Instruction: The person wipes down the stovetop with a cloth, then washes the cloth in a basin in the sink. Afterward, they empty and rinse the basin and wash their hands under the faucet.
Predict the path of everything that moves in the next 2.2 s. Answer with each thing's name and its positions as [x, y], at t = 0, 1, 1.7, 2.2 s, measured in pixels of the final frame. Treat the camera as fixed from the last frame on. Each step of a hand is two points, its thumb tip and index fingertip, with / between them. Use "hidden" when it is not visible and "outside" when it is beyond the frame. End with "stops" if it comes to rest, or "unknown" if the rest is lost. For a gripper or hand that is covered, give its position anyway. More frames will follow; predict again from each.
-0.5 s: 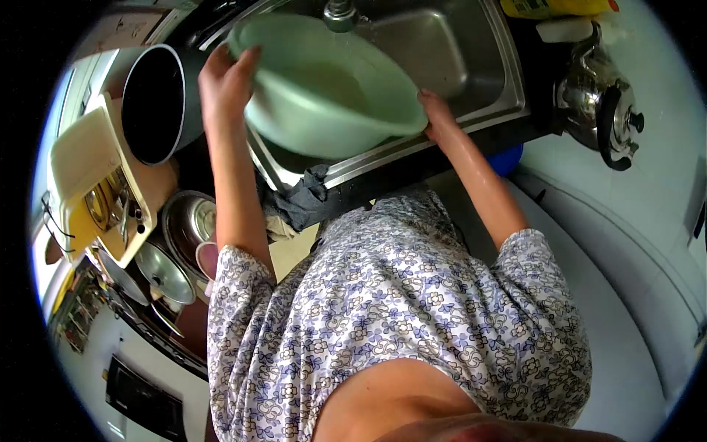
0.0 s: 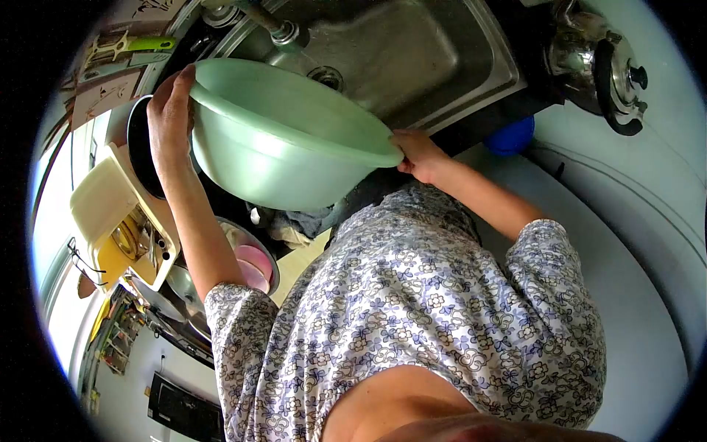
light green plastic basin: [287, 133] [333, 86] stops
left hand: [190, 67]/[192, 67] [291, 160]/[275, 151] [270, 33]/[289, 28] [282, 38]/[299, 27]
right hand: [392, 135]/[387, 138] [392, 49]/[399, 30] [289, 35]/[267, 35] [284, 38]/[287, 35]

